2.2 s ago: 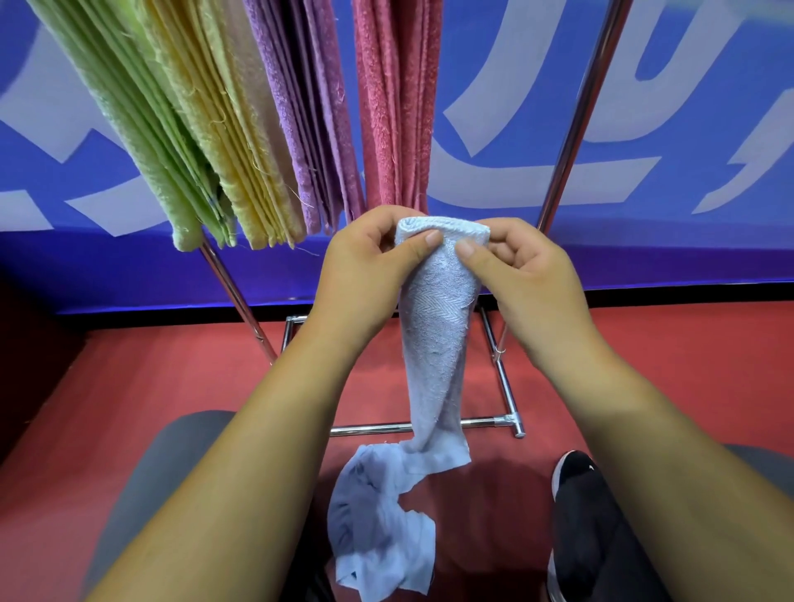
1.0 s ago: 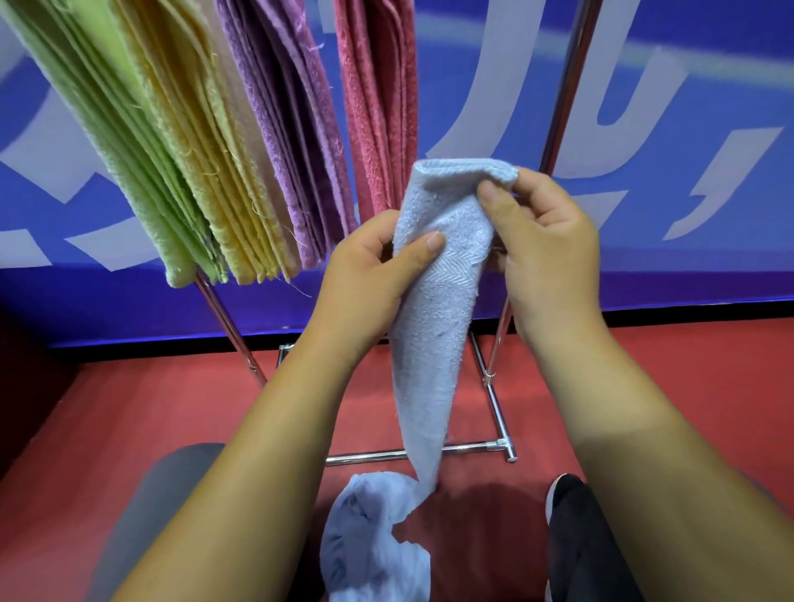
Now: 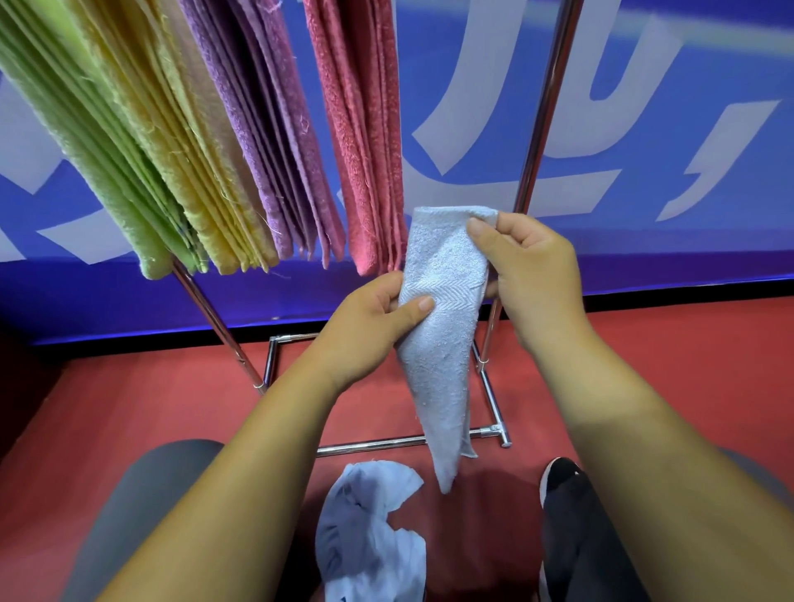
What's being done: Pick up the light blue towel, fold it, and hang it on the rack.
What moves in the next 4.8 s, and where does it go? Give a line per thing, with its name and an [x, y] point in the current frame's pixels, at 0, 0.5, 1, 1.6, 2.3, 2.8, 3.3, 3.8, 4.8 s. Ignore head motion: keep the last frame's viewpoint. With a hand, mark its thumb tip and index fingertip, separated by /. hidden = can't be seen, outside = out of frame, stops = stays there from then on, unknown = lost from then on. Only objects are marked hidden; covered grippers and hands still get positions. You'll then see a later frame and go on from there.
light blue towel: [440, 329] [429, 361] [406, 370] [398, 361] [464, 379] [441, 355] [399, 371] [450, 349] [401, 364]
left hand: [423, 304]/[429, 296] [424, 292]/[431, 305] [382, 292]/[394, 305] [360, 285]/[375, 289] [442, 345]/[446, 345] [424, 303]/[434, 298] [383, 287]/[390, 296] [428, 330]/[437, 321] [374, 293]/[389, 296]
right hand: [472, 229]/[467, 232] [452, 264]/[435, 282] [413, 293]/[404, 304] [406, 302]/[405, 309] [469, 294]/[475, 296] [453, 280]/[446, 296] [421, 310]/[422, 295] [459, 281]/[453, 257] [413, 308]/[402, 292]

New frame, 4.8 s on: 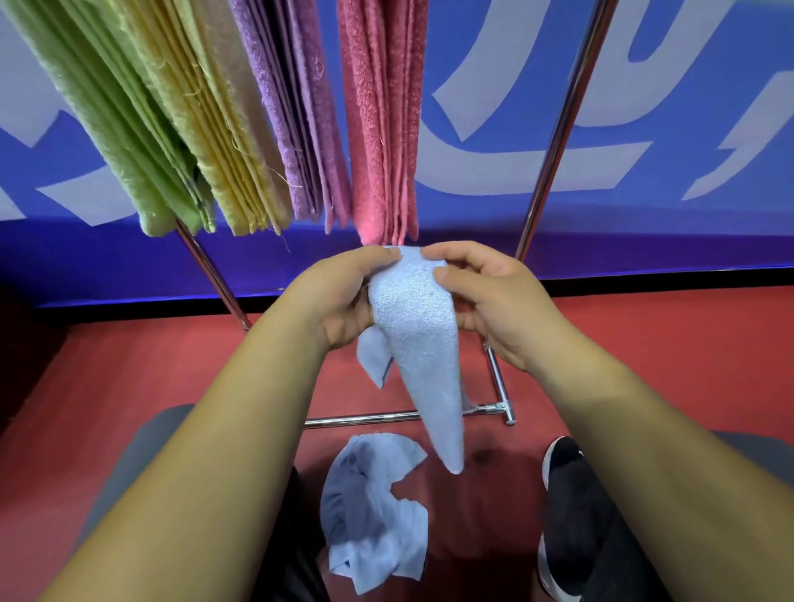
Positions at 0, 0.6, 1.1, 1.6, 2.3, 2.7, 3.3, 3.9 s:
light blue towel: [418, 335] [436, 320] [450, 292] [473, 303] [468, 338] [528, 303] outside outside
left hand: [393, 261]/[407, 265] [434, 272]/[424, 264] [445, 326]/[431, 305] [437, 294]/[444, 301] [489, 297]/[453, 317] [463, 180]/[459, 187] outside outside
right hand: [434, 278]/[423, 259] [462, 262]/[465, 217] [462, 250]/[464, 205] [506, 255]/[491, 205] [528, 282]/[519, 276] [586, 163]/[589, 165] outside outside

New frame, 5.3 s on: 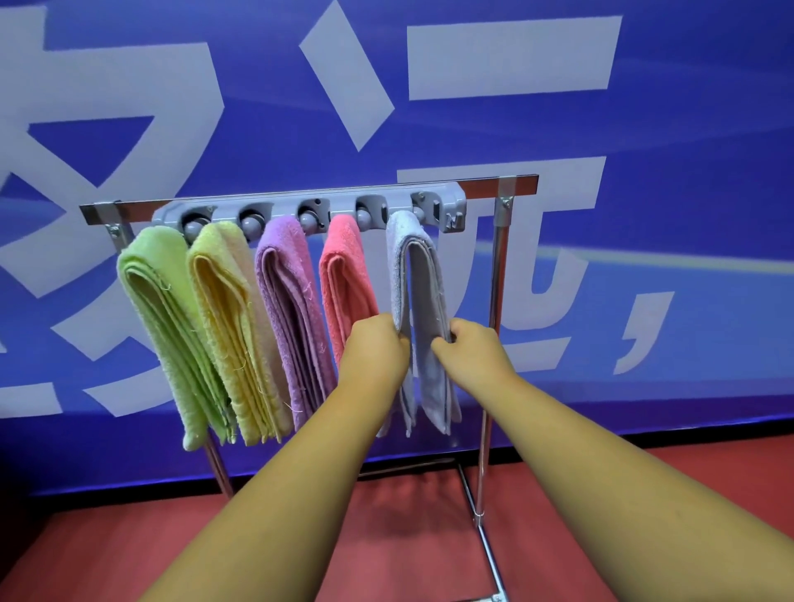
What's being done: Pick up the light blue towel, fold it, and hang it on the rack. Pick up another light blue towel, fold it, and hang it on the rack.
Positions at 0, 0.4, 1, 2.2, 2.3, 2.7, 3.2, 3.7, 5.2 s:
light blue towel: [421, 310] [415, 316] [406, 321] [414, 334] [416, 334] [411, 333] [400, 340] [378, 422] [378, 422]
left hand: [394, 336]/[397, 347] [396, 345]/[398, 356] [400, 374]/[404, 385] [399, 393]/[405, 401] [395, 395]/[400, 402] [395, 405]/[397, 415] [401, 427]/[397, 438] [376, 494]/[381, 503] outside
right hand: [444, 341]/[451, 352] [425, 353]/[431, 366] [420, 384]/[421, 390] [442, 403]/[445, 415] [450, 397]/[454, 409] [431, 388]/[439, 403] [442, 418]/[425, 393] [429, 466]/[421, 461] outside

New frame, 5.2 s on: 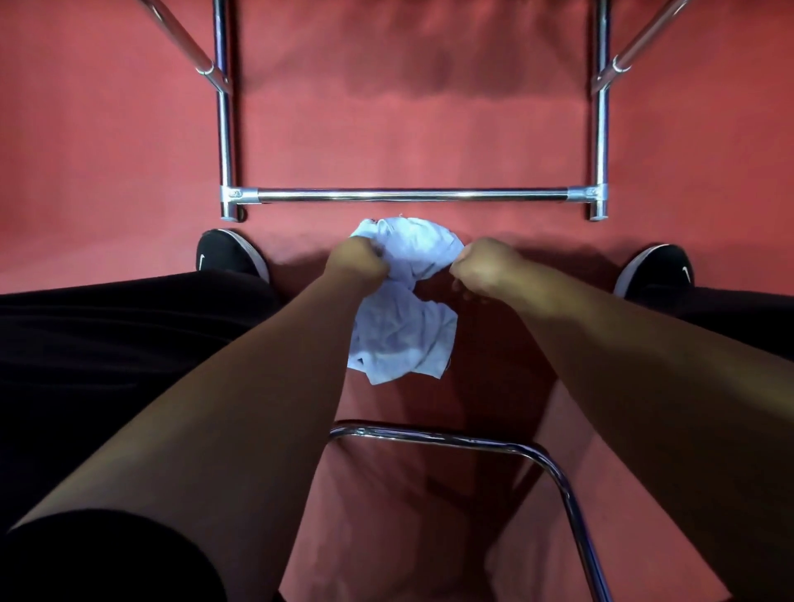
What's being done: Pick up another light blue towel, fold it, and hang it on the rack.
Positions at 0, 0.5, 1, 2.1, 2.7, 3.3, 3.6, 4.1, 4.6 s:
left hand: [378, 258]/[377, 256] [396, 253]/[399, 236] [417, 254]/[424, 250] unknown
right hand: [454, 270]/[457, 279] [446, 280]/[449, 281] [454, 277]/[453, 277] [572, 190]/[579, 188] unknown

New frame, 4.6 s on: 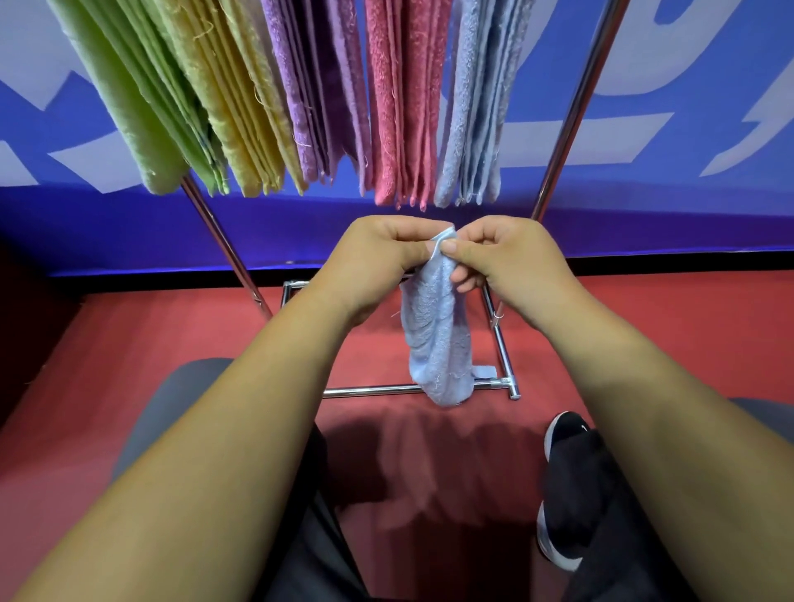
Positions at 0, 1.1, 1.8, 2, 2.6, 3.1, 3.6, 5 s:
light blue towel with striped border: [437, 320] [435, 325] [439, 290] [437, 283] [448, 256] [422, 309] [443, 315] [461, 237]
left hand: [436, 254]/[446, 235] [444, 252]/[446, 245] [427, 211]/[415, 209] [407, 202]/[395, 200] [385, 174]/[381, 177] [439, 198]/[430, 203] [414, 236]/[450, 211] [391, 146]/[402, 139]
right hand: [445, 247]/[448, 251] [444, 252]/[452, 267] [486, 270]/[480, 278] [513, 257]/[493, 263] [527, 185]/[516, 191] [454, 208]/[435, 207] [449, 215]/[445, 216] [578, 126]/[551, 135]

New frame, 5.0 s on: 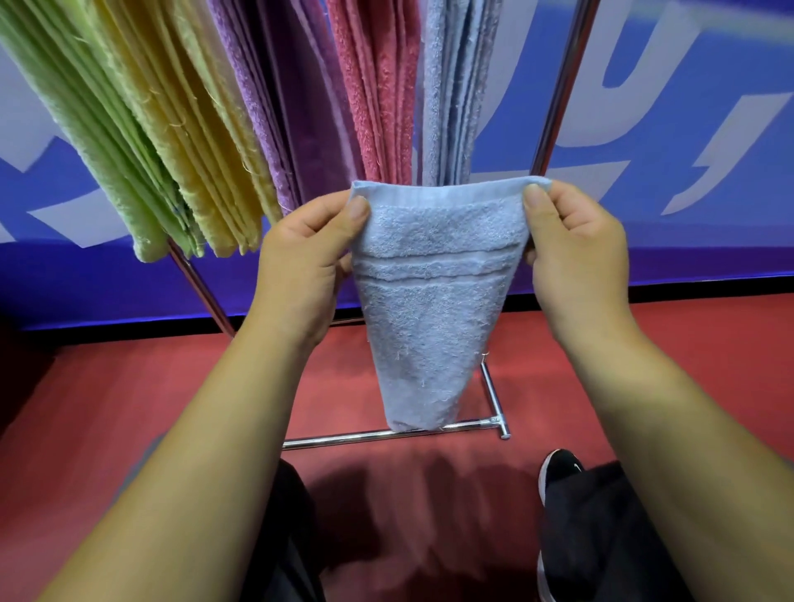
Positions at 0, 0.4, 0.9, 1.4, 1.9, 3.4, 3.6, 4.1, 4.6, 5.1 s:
light blue towel with striped border: [434, 295] [416, 303] [420, 304] [426, 339] [436, 323] [437, 319] [439, 322] [412, 334] [418, 343] [476, 345]
left hand: [363, 213]/[373, 206] [345, 217]/[352, 210] [363, 216]/[368, 222] [414, 229]/[417, 232] [427, 245]/[432, 223] [419, 247]/[424, 245] [417, 234]/[418, 243] [383, 214]/[389, 228] [392, 237]/[419, 263] [452, 317]/[443, 317]
right hand: [536, 192]/[513, 199] [514, 204]/[493, 212] [493, 203]/[471, 217] [455, 226]/[437, 222] [448, 237]/[430, 227] [478, 222]/[459, 226] [483, 218]/[464, 221] [430, 277]/[412, 274] [441, 266]/[440, 280] [509, 251]/[500, 257]

